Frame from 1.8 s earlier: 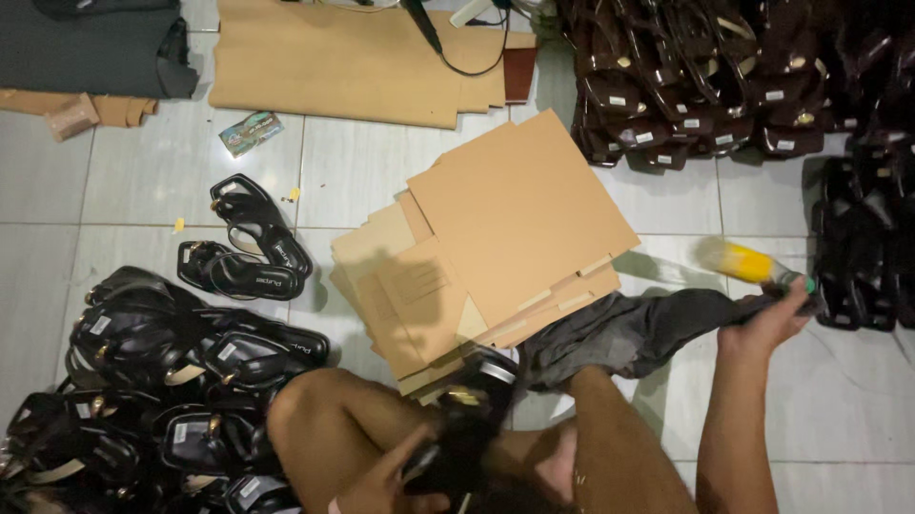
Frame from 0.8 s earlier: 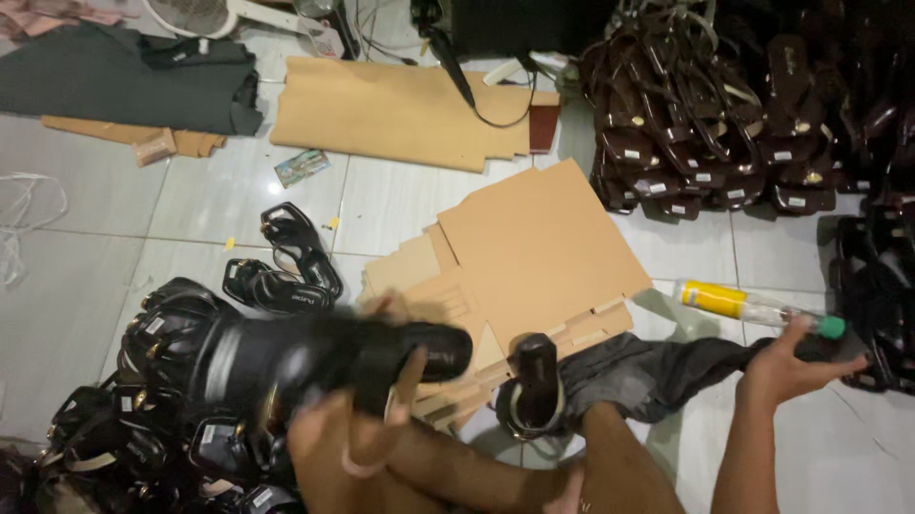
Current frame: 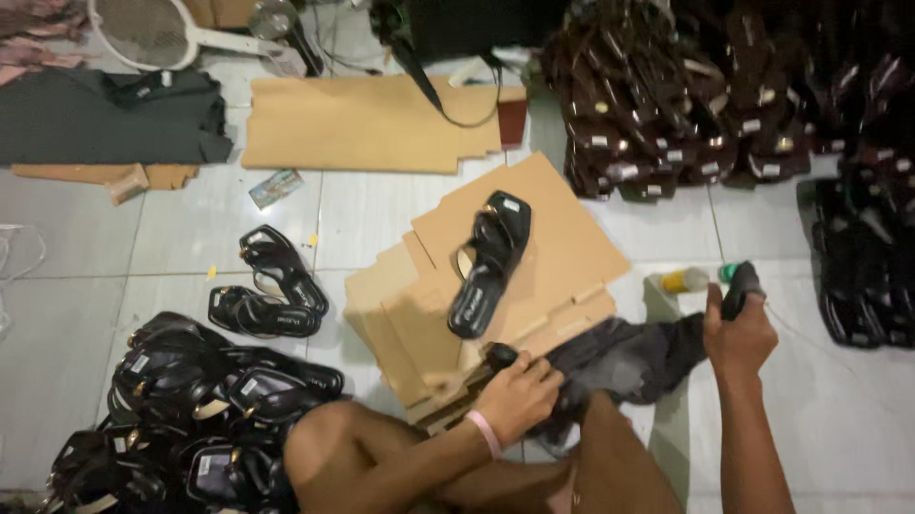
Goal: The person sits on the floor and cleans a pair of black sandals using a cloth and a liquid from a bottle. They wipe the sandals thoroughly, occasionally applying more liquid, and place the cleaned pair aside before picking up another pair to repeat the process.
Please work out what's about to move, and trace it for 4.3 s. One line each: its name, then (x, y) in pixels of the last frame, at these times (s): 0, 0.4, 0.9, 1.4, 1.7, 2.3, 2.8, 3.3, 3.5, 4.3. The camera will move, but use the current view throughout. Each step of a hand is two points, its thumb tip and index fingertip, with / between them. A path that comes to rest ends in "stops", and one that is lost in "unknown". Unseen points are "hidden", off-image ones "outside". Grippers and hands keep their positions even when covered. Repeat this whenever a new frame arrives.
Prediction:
black sandal with gold ornament: (490, 264) (490, 264) (490, 264) (525, 257) (553, 290) (543, 281) (543, 278) (552, 282) stops
black sandal with gold ornament: (493, 378) (454, 344) (428, 276) (435, 271) stops
dark gray cloth: (640, 357) (653, 351) (636, 363) (628, 360) (614, 361) (590, 352) (584, 353) (587, 360) (589, 356) (617, 359)
left hand: (542, 399)/(543, 388) (390, 352)/(389, 342) (448, 313)/(428, 282) (549, 349)/(514, 286) (568, 358)/(546, 324) (540, 302)/(550, 260) (540, 299)/(554, 262) (536, 302)/(530, 237) (535, 308)/(530, 252) (526, 307)/(521, 241)
right hand: (713, 294)/(737, 305) (776, 338)/(770, 340) (701, 357)/(706, 377) (672, 372)/(686, 394) (632, 370)/(643, 374) (606, 349)/(596, 342) (609, 353)/(609, 354) (593, 330)/(586, 325) (602, 334)/(590, 323) (564, 328)/(570, 327)

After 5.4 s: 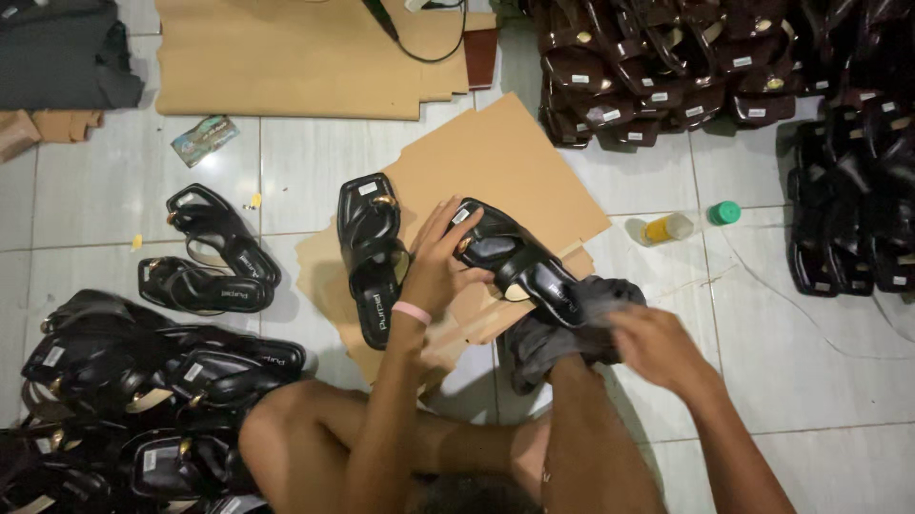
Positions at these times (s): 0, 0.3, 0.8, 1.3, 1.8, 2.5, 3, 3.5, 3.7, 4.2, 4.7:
dark gray cloth: (569, 331) (589, 320) (583, 314) (587, 314) (573, 312) (569, 306) (573, 316) (585, 310) (577, 302) (548, 304) (561, 315)
left hand: (487, 278)/(478, 210) (487, 287)/(491, 222) (489, 289)/(497, 225) (489, 288)/(499, 223) (489, 287)/(498, 225) (480, 275)/(479, 260) (478, 275)/(477, 262) (483, 277)/(484, 262) (488, 273)/(491, 253) (487, 275)/(491, 253) (510, 268)/(499, 248)
right hand: (622, 328)/(611, 315) (629, 339)/(623, 328) (595, 341)/(593, 331) (606, 359)/(613, 354) (563, 334)/(576, 327) (562, 303)/(571, 298) (583, 341)/(602, 331) (579, 333)/(595, 329) (569, 310)/(577, 305) (523, 289)/(545, 285) (548, 322)/(569, 307)

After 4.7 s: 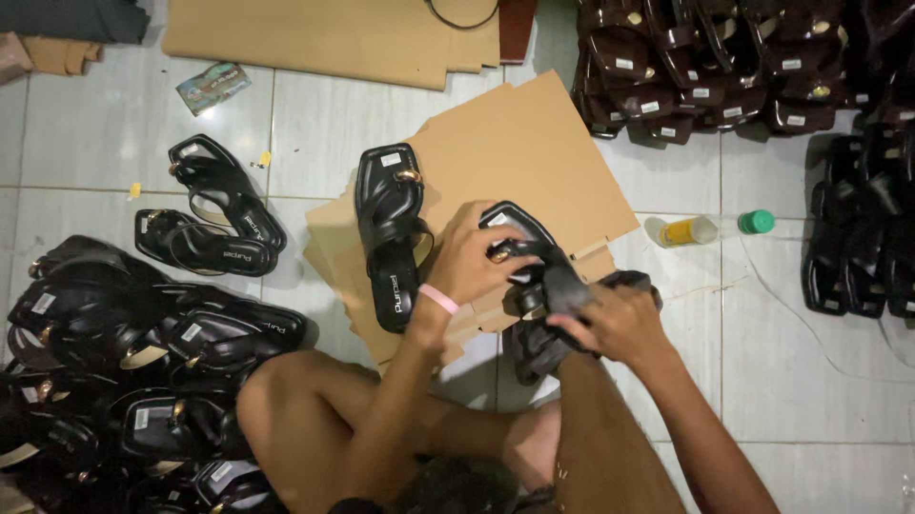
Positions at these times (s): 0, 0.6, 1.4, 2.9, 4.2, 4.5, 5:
black sandal with gold ornament: (536, 268) (555, 266) (559, 273) (534, 304) (544, 295) (544, 294) (530, 299)
dark gray cloth: (575, 314) (582, 317) (579, 318) (586, 311) (661, 305) (654, 298) (611, 301)
left hand: (532, 262)/(523, 240) (547, 254)/(525, 245) (543, 255)/(519, 237) (509, 281)/(539, 282) (518, 265)/(539, 255) (512, 270)/(538, 260) (499, 281)/(519, 271)
right hand: (561, 320)/(584, 307) (586, 319)/(619, 320) (584, 345)/(599, 345) (603, 311)/(607, 307) (784, 266)/(781, 270) (743, 227)/(775, 228) (760, 230)/(804, 251)

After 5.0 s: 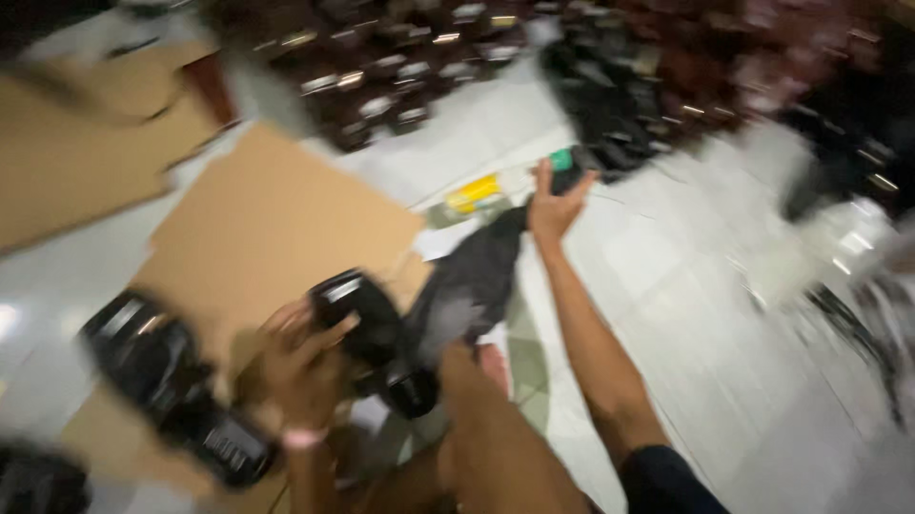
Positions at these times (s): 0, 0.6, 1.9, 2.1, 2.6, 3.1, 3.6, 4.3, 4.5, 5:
black sandal with gold ornament: (375, 340) (358, 322) (368, 321) (363, 324) stops
dark gray cloth: (472, 283) (468, 269) (442, 288) (433, 284) (441, 279) (438, 280) (435, 282) (435, 292) stops
clear bottle with yellow label and green cap: (500, 186) (545, 171) (473, 168) stops
left hand: (338, 339)/(346, 322) (330, 319)/(326, 315) (335, 315)/(345, 293) (330, 316)/(340, 294) (329, 309)/(339, 290) (330, 310)/(337, 292) (332, 309)/(337, 292) (336, 302)/(337, 291) stops
right hand: (545, 163)/(587, 162) (585, 177)/(575, 183) (447, 305)/(437, 304) (433, 295)/(420, 293) (440, 307)/(430, 303) (433, 305)/(419, 297) (436, 295)/(424, 294) (441, 289)/(432, 287) (445, 282)/(436, 280) (444, 278)/(446, 277)

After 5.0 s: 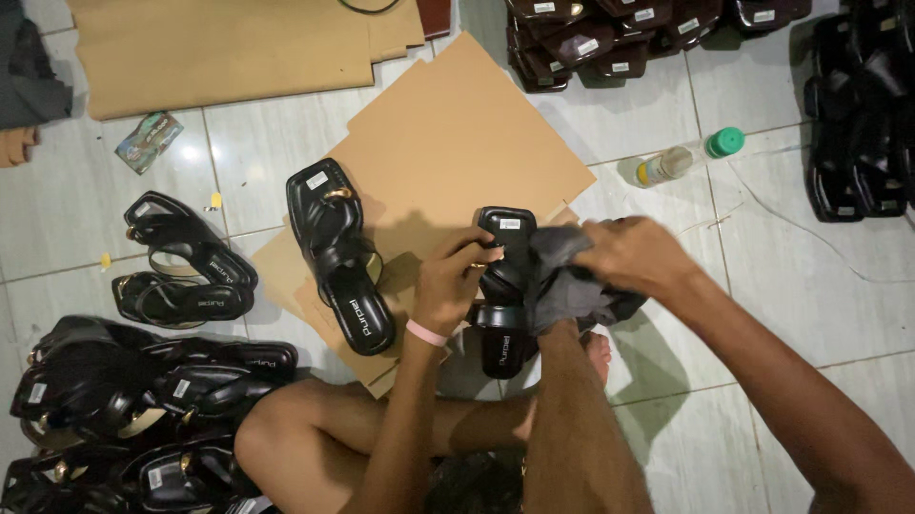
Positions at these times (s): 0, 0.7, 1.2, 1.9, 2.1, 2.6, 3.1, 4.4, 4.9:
black sandal with gold ornament: (505, 290) (504, 291) (504, 288) (520, 281) (523, 280) (518, 284) stops
dark gray cloth: (576, 281) (573, 280) (572, 276) (589, 273) (594, 272) (591, 271) stops
left hand: (491, 261)/(494, 251) (489, 259)/(492, 250) (485, 262)/(493, 250) (497, 245)/(525, 222) (553, 260)/(515, 220) (526, 267)/(514, 225) (521, 260)/(515, 222) (529, 270)/(520, 218) (541, 278)/(487, 197)
right hand: (595, 266)/(597, 266) (588, 274)/(579, 267) (583, 280)/(562, 273) (576, 275)/(557, 259) (577, 276)/(557, 258) (599, 288)/(591, 283) (581, 302)/(567, 291) (588, 276)/(576, 268) (594, 273)/(581, 265)

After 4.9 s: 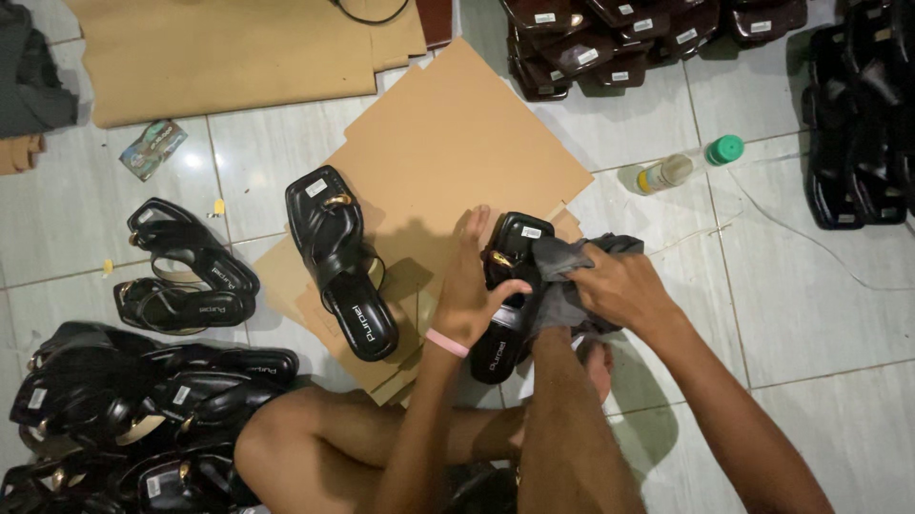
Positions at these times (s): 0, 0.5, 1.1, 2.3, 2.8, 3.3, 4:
black sandal with gold ornament: (510, 296) (513, 301) (517, 301) (516, 282) (535, 283) (547, 285) (429, 246)
black sandal with gold ornament: (340, 261) (340, 261) (340, 261) (340, 261) (340, 261) (340, 261) (288, 280)
dark gray cloth: (576, 281) (571, 271) (570, 279) (583, 273) (589, 277) (599, 281) (585, 271)
left hand: (531, 287)/(476, 208) (533, 287)/(469, 211) (538, 286)/(471, 216) (529, 351)/(498, 306) (527, 349)/(530, 309) (514, 351)/(522, 313) (357, 330)/(266, 321)
right hand: (584, 282)/(572, 274) (556, 258)/(535, 250) (574, 251)/(556, 239) (581, 283)/(568, 272) (567, 306)/(551, 287) (595, 339)/(567, 315) (680, 180)/(695, 172)

